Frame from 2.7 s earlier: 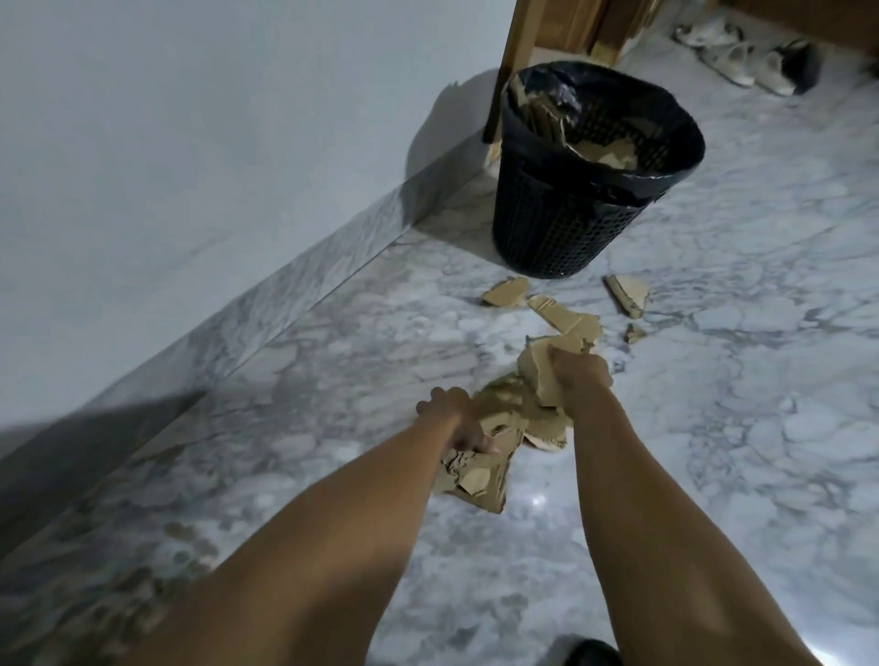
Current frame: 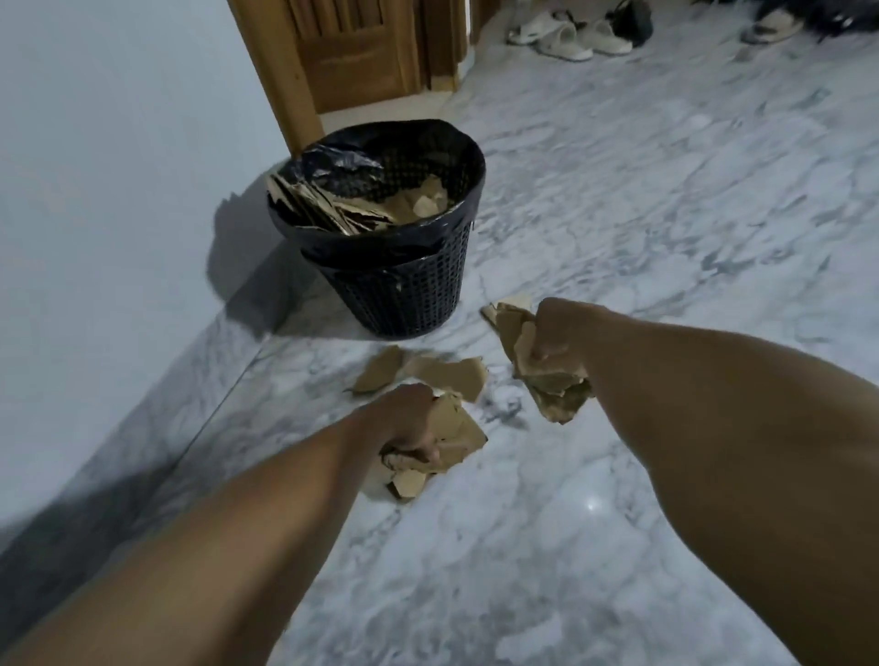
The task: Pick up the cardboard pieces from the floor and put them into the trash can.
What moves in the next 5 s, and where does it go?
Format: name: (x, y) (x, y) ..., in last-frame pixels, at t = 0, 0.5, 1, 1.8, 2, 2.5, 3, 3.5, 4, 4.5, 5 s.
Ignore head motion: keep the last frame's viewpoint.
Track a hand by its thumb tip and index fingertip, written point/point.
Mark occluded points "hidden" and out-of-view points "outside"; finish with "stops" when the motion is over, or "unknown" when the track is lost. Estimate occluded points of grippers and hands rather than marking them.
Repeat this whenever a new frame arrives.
bunch of torn brown cardboard pieces: (433, 444) (436, 410) (451, 403) (383, 389) (384, 392) (410, 389) (412, 390) (417, 389) (422, 395) (411, 160) (266, 149)
bunch of torn brown cardboard pieces: hidden (512, 383) (535, 389) (534, 391) (535, 392) (499, 329) (488, 333) (485, 291) (504, 326) (534, 156) (403, 135)
left hand: (445, 454)/(431, 395) (439, 424)/(433, 369) (449, 402)/(461, 381) (405, 386)/(373, 349) (404, 395)/(377, 365) (428, 386)/(398, 351) (432, 385)/(404, 354) (436, 382)/(407, 360) (429, 373)/(415, 361) (431, 127)/(401, 92) (236, 125)/(239, 129)

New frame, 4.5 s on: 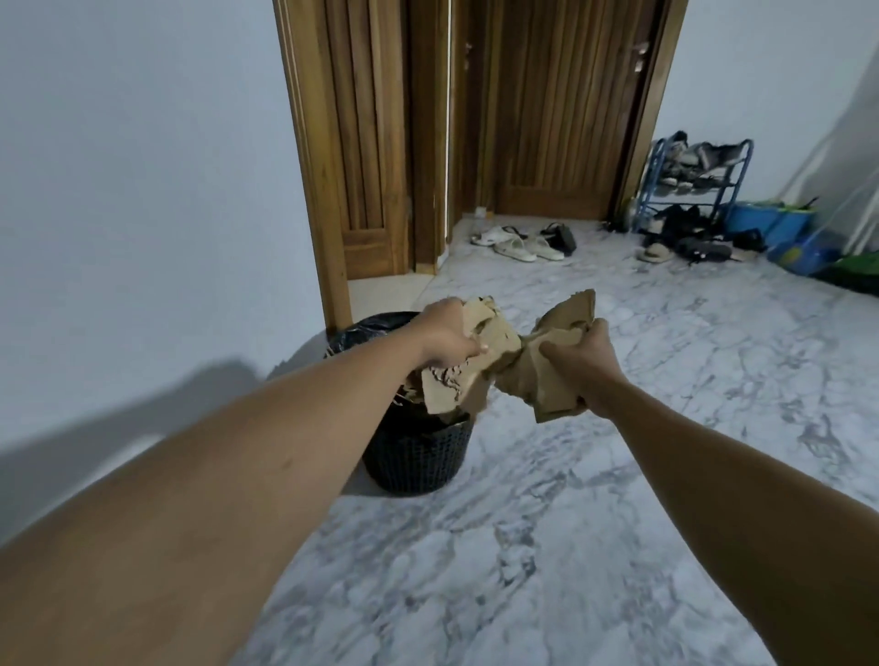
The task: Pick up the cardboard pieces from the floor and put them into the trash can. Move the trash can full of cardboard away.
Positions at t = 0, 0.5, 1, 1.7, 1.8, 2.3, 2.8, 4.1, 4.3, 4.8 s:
black mesh trash can with liner: (409, 419) (409, 419) (409, 419) (409, 419) (409, 419) (408, 413) (418, 410) (499, 543) (546, 623) outside
bunch of torn brown cardboard pieces: (467, 357) (349, 339) hidden hidden hidden hidden hidden hidden hidden hidden
bunch of torn brown cardboard pieces: (552, 360) (454, 337) hidden hidden hidden hidden hidden hidden hidden hidden
left hand: (488, 341)/(459, 313) (338, 325)/(324, 322) (376, 328)/(369, 349) (405, 378)/(390, 397) (392, 364)/(376, 389) (373, 409)/(336, 390) (355, 386)/(346, 360) (409, 638)/(382, 552) outside/(396, 577) outside
right hand: (546, 344)/(574, 334) (459, 315)/(476, 315) (456, 333)/(459, 346) (472, 411)/(476, 404) (482, 402)/(487, 411) (438, 405)/(473, 393) (427, 413)/(480, 410) outside/(552, 658) outside unknown

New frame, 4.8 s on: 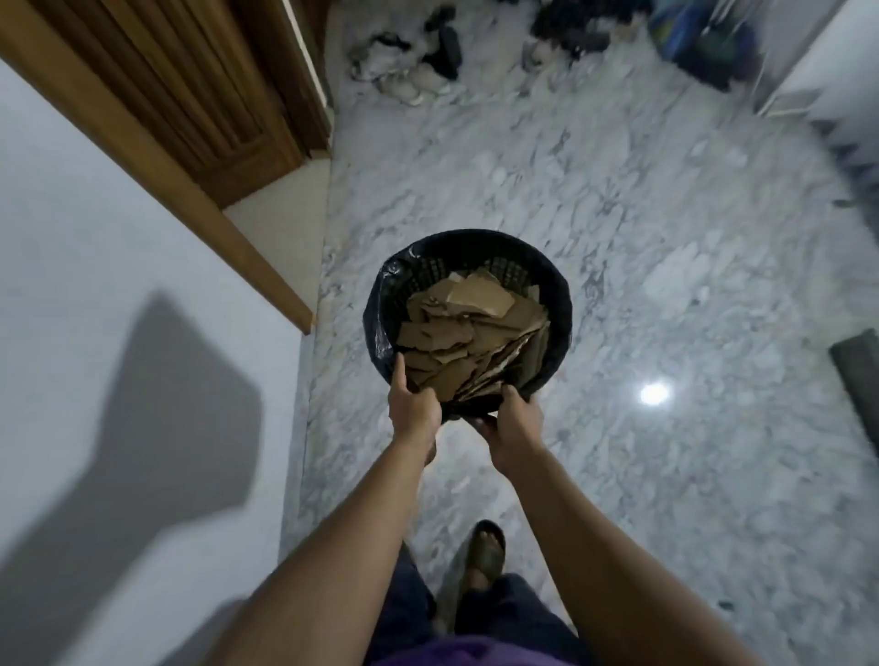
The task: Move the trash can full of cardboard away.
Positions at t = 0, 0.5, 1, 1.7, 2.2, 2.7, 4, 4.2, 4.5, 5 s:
black mesh trash can with liner: (468, 324) (521, 88) outside outside outside outside (728, 36) (724, 39) (728, 39) (761, 34)
left hand: (424, 397)/(398, 352) (479, 152)/(456, 110) outside outside outside outside (693, 37)/(702, 28) (683, 41)/(701, 19) (688, 42)/(704, 20) (718, 39)/(732, 25)
right hand: (498, 393)/(502, 376) (534, 161)/(526, 161) (611, 18)/(603, 14) outside outside outside (706, 53)/(733, 54) (689, 54)/(722, 61) (694, 53)/(727, 62) (726, 52)/(760, 59)

